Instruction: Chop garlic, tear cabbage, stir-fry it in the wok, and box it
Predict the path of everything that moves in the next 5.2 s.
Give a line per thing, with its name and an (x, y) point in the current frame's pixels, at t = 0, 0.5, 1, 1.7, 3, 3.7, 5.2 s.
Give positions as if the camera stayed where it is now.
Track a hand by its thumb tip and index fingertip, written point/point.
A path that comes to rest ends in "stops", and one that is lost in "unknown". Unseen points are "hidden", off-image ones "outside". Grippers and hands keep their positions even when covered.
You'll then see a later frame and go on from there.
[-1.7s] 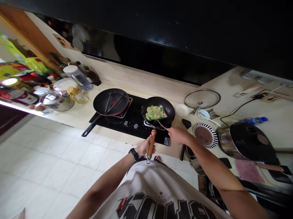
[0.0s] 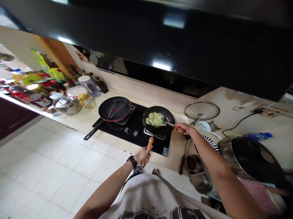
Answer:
metal spatula with wooden handle: (169, 129) (165, 130) (162, 131) (159, 116) (164, 130) (169, 136) (169, 120)

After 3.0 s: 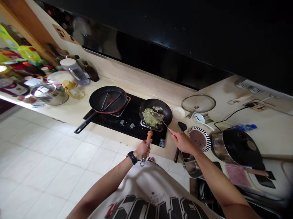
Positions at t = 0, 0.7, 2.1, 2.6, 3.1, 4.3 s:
metal spatula with wooden handle: (163, 122) (167, 128) (168, 113) (170, 106) (158, 115) (163, 122)
right hand: (170, 135)/(167, 130) (178, 138)/(175, 135) (182, 116)/(178, 116) (182, 111)/(178, 110) (160, 124)/(159, 119) (172, 131)/(168, 128)

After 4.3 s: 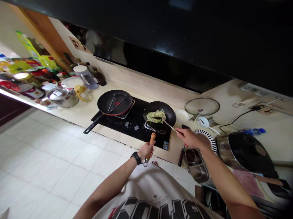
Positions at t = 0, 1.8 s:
right hand: (176, 133)/(172, 130) (168, 131)/(168, 126)

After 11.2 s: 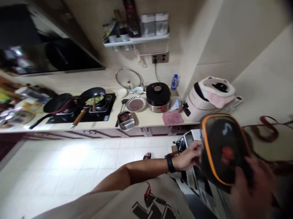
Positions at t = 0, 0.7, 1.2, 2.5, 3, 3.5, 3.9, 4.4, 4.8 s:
empty divided steel lunch box: (201, 159) (108, 146) (99, 145) (133, 129) (136, 133) (131, 137) (124, 140) (108, 147) (105, 152)
dark lunch box lid with orange rim: hidden (117, 139) (103, 138) (162, 126) (169, 120) (167, 120) hidden hidden hidden
dark lunch box lid with orange rim: hidden hidden hidden (174, 131) (173, 129) (179, 124) (170, 120) stops
left hand: (202, 154)/(203, 148) (108, 148)/(115, 140) (96, 149)/(105, 141) (125, 135)/(128, 131) (128, 137)/(130, 134) (123, 144)/(125, 138) (115, 147)/(118, 142) (99, 157)/(101, 152) (99, 164)/(98, 159)

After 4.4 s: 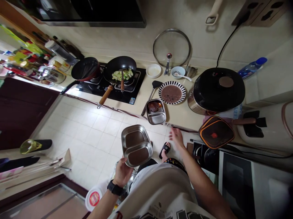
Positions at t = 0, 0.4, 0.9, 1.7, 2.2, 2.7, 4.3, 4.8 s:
metal spatula with wooden handle: (122, 81) (122, 81) (122, 81) (120, 75) (125, 60) (129, 71) (123, 62) (123, 61)
empty divided steel lunch box: (136, 145) (133, 150) (130, 144) (104, 111) (115, 101) (114, 100) (97, 82) (103, 79)
divided steel lunch box with meat: (156, 112) (161, 114) (177, 117) (176, 120) stops
left hand: (128, 157)/(130, 149) (127, 165)/(126, 157) (125, 159)/(122, 154) (95, 109)/(98, 107) (108, 99)/(111, 97) (105, 99)/(111, 93) (89, 85)/(89, 84) (97, 80)/(95, 80)
right hand: (169, 126)/(169, 128) (169, 119)/(170, 123) (187, 116)/(191, 117) (123, 89)/(126, 85) (133, 63)/(135, 65) (133, 71)/(135, 73) (131, 66)/(131, 65) (129, 64)/(130, 64)

